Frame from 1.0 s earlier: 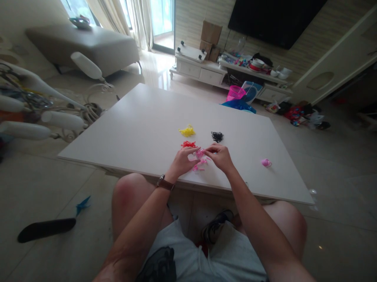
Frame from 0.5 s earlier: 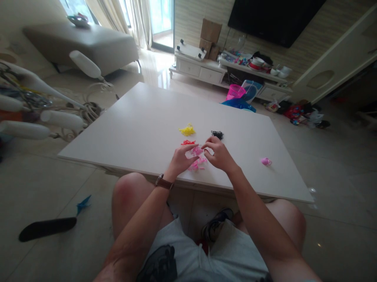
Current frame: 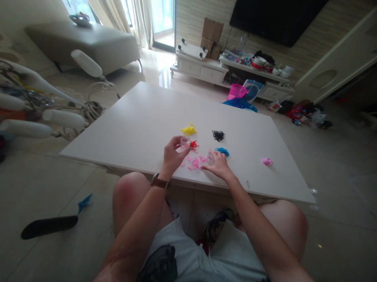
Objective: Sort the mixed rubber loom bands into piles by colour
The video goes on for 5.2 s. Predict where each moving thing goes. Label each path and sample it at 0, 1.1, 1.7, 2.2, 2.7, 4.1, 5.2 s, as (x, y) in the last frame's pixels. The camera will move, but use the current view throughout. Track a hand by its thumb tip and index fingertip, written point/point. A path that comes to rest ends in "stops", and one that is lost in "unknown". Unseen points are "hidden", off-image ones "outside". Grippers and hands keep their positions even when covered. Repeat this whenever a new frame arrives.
small clear plastic jar: (183, 144) (178, 144) (189, 152) (188, 150) (174, 141) (191, 152) (187, 147)
pink loom bands: (196, 163) (196, 162) (196, 157) (193, 148) (193, 163) (196, 150) (187, 147)
left hand: (191, 147)/(186, 139) (187, 146)/(180, 138) (191, 156)/(197, 146) (195, 155)/(194, 143) (183, 143)/(177, 136) (194, 156)/(198, 145) (194, 153)/(194, 140)
right hand: (202, 166)/(207, 153) (202, 164)/(203, 158) (204, 150)/(202, 153) (196, 144)/(195, 146) (195, 168)/(196, 151) (200, 149)/(199, 150) (192, 141)/(193, 145)

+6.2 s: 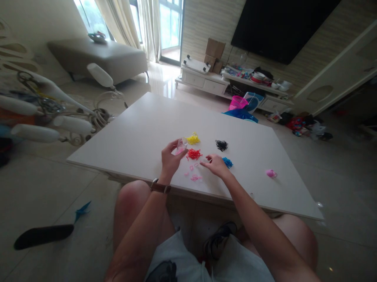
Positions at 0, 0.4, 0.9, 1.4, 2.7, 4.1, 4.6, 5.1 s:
small clear plastic jar: (180, 147) (180, 147) (180, 148) (190, 154) (180, 149) (193, 155) (178, 148) (173, 144)
pink loom bands: (179, 150) (179, 150) (178, 151) (186, 157) (179, 152) (190, 158) (176, 151) (172, 147)
left hand: (189, 150)/(183, 140) (187, 150)/(181, 140) (187, 151)/(182, 141) (195, 157)/(195, 148) (186, 152)/(182, 143) (197, 160)/(198, 149) (186, 149)/(180, 141) (180, 145)/(174, 137)
right hand: (200, 162)/(204, 159) (186, 173)/(190, 166) (190, 172)/(187, 175) (198, 148)/(198, 148) (196, 170)/(196, 171) (200, 151)/(197, 153) (199, 143)/(200, 138) (195, 140)/(193, 137)

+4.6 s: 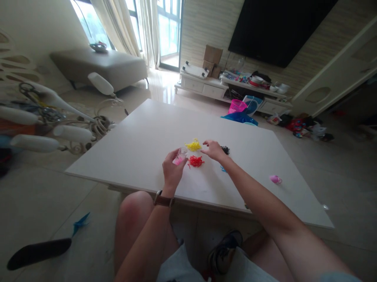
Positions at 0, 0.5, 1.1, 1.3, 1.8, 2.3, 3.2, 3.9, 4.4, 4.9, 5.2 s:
small clear plastic jar: (180, 157) (174, 153) (181, 144) (181, 141) (180, 141) (178, 140) (178, 139) (178, 138) (178, 137) (175, 133) (170, 131)
yellow loom bands: (194, 146) (191, 145) (195, 136) (192, 134) (181, 134) (179, 135) (176, 135) (176, 134) (176, 136) (173, 134) (168, 133)
left hand: (187, 158)/(182, 150) (181, 154)/(175, 146) (182, 147)/(182, 138) (183, 144)/(183, 135) (182, 143)/(180, 134) (179, 143)/(178, 134) (179, 142)/(178, 133) (181, 141)/(179, 132) (182, 141)/(180, 132) (180, 136)/(176, 129) (175, 134)/(170, 127)
right hand: (201, 150)/(202, 145) (196, 146)/(194, 143) (196, 138)/(194, 137) (193, 137)/(191, 135) (185, 136)/(183, 137) (181, 135)/(180, 134) (181, 135)/(180, 135) (178, 131)/(181, 131) (179, 133)/(182, 131) (181, 124)/(183, 124) (192, 141)/(194, 137)

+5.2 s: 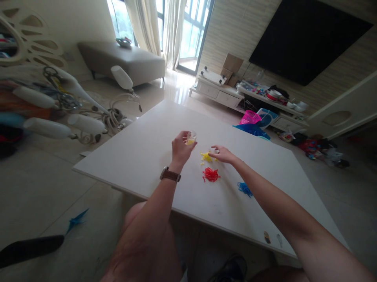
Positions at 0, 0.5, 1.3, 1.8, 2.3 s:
yellow loom bands: (191, 142) (203, 155) (200, 142) (197, 142) (192, 142)
left hand: (195, 143)/(192, 134) (193, 147)/(194, 138) (197, 150)/(198, 139) (198, 149)/(198, 138) (197, 144)/(194, 136)
right hand: (209, 151)/(211, 146) (205, 155)/(203, 155) (200, 142)/(200, 143) (197, 140)/(202, 138) (207, 132)/(207, 133)

